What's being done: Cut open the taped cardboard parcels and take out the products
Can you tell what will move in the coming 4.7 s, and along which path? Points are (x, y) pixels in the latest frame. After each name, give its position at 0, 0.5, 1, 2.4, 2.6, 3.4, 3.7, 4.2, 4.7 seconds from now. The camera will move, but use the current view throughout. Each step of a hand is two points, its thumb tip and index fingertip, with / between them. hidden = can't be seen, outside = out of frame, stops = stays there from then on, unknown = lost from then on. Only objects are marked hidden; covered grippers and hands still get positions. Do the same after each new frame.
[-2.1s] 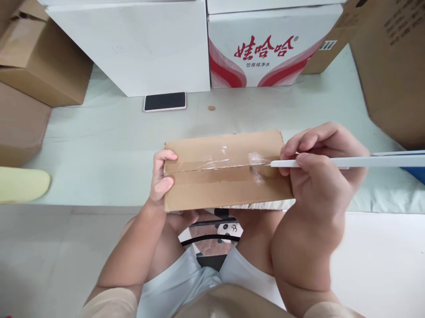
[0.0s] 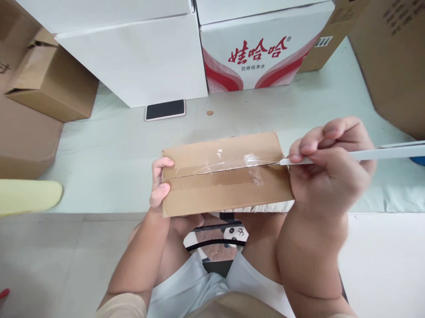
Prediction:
brown cardboard parcel: (224, 175) (227, 180) (228, 179) (187, 194) (187, 196) (123, 220) (187, 197) (198, 199) (207, 202)
white utility knife: (355, 155) (291, 140) (259, 132) stops
light blue product box: hidden hidden hidden (192, 198) (192, 198) (192, 198) (192, 198) (192, 198) (189, 207)
left hand: (169, 184)/(171, 167) (162, 181)/(158, 160) (168, 184)/(159, 177) (112, 213)/(168, 192) (115, 213)/(167, 200) (92, 228)/(127, 198) (97, 227)/(130, 194) (109, 228)/(133, 211) (126, 230)/(135, 220)

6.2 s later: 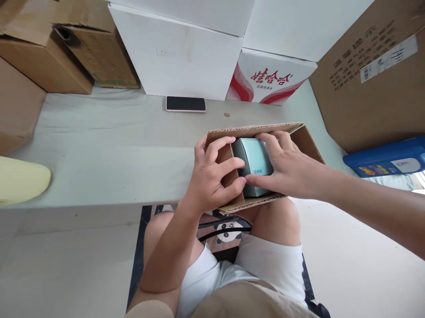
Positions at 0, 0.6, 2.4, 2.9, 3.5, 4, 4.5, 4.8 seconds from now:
brown cardboard parcel: (262, 168) (259, 164) (252, 128) stops
light blue product box: (258, 166) (259, 166) (274, 244) (291, 259) outside outside (316, 123) (308, 101)
left hand: (241, 176)/(243, 170) (237, 182)/(248, 167) (232, 263)/(235, 229) (240, 260)/(242, 229) (224, 53)/(225, 98) (191, 137)/(186, 123) (199, 172)/(195, 161) (194, 171)/(193, 163)
right hand: (241, 177)/(253, 139) (245, 169)/(260, 137) (329, 259)/(280, 213) (329, 264)/(278, 217) (353, 55)/(286, 74) outside/(417, 85) (327, 130)/(327, 130) (320, 106)/(319, 108)

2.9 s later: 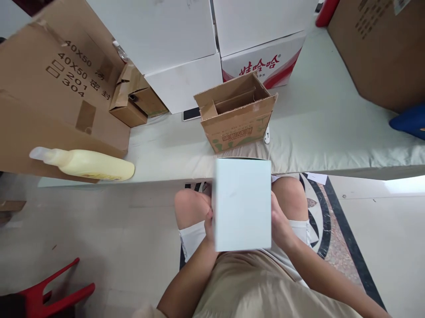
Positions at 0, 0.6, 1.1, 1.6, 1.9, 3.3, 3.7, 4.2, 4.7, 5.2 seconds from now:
brown cardboard parcel: (236, 117) (236, 117) (236, 117) (236, 117) (236, 117) hidden (351, 63) (291, 76) stops
light blue product box: (243, 204) (173, 60) (330, 2) (324, 90) (315, 68) (291, 52) (291, 52) hidden hidden hidden
left hand: (214, 206)/(231, 196) (160, 94)/(185, 107) (180, 133)/(181, 126) (205, 159)/(204, 152) (203, 159)/(203, 154) (204, 158)/(204, 151) (204, 159)/(205, 151) (203, 160)/(204, 152) (206, 162)/(206, 153) (182, 141)/(182, 135)
right hand: (271, 208)/(255, 184) (200, 76)/(210, 81) (346, 47)/(307, 48) (337, 94)/(342, 93) (328, 68)/(331, 70) unknown

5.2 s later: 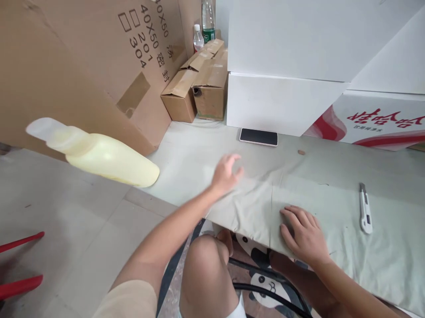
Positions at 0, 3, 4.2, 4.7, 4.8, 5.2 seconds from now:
white utility knife: (365, 209) outside outside outside outside outside
brown cardboard parcel: hidden (368, 217) (354, 213) stops
left hand: (242, 168)/(242, 159) (316, 203)/(290, 190) (308, 202)/(288, 182) (308, 201)/(294, 183) (305, 198)/(294, 184) (307, 194)/(293, 185)
right hand: (284, 222)/(282, 213) outside/(420, 244) outside outside outside outside

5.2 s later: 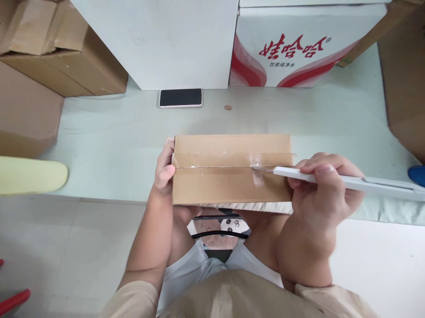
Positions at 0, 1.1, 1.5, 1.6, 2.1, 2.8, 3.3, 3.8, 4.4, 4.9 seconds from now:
white utility knife: (349, 182) (366, 181) (341, 160) (336, 157) hidden hidden hidden hidden (270, 136) hidden
brown cardboard parcel: (232, 169) (232, 166) (231, 165) (231, 164) (231, 163) (220, 165) (218, 162) (223, 170) (229, 184) (226, 180)
left hand: (173, 168)/(183, 157) (164, 161)/(182, 153) unknown
right hand: (311, 163)/(303, 179) (361, 167)/(345, 180) (358, 149)/(327, 154) (340, 145)/(321, 147) (282, 145)/(279, 145) (273, 136)/(267, 141) (254, 164)/(251, 133) (248, 188)/(239, 143) (236, 201)/(226, 167) (241, 191)/(239, 190)

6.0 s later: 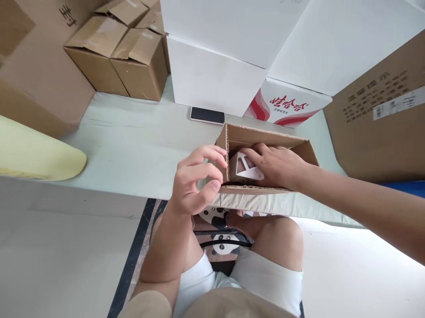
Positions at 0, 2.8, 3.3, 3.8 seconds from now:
brown cardboard parcel: (266, 161) (267, 144) stops
white chocolate-print box: (248, 167) (343, 161) (319, 133) (318, 120)
left hand: (223, 183)/(220, 190) (213, 170)/(212, 161) (201, 177)/(194, 178) (198, 179)/(195, 178)
right hand: (257, 178)/(242, 151) (366, 167)/(352, 172) (318, 134)/(327, 138) (316, 127)/(314, 123)

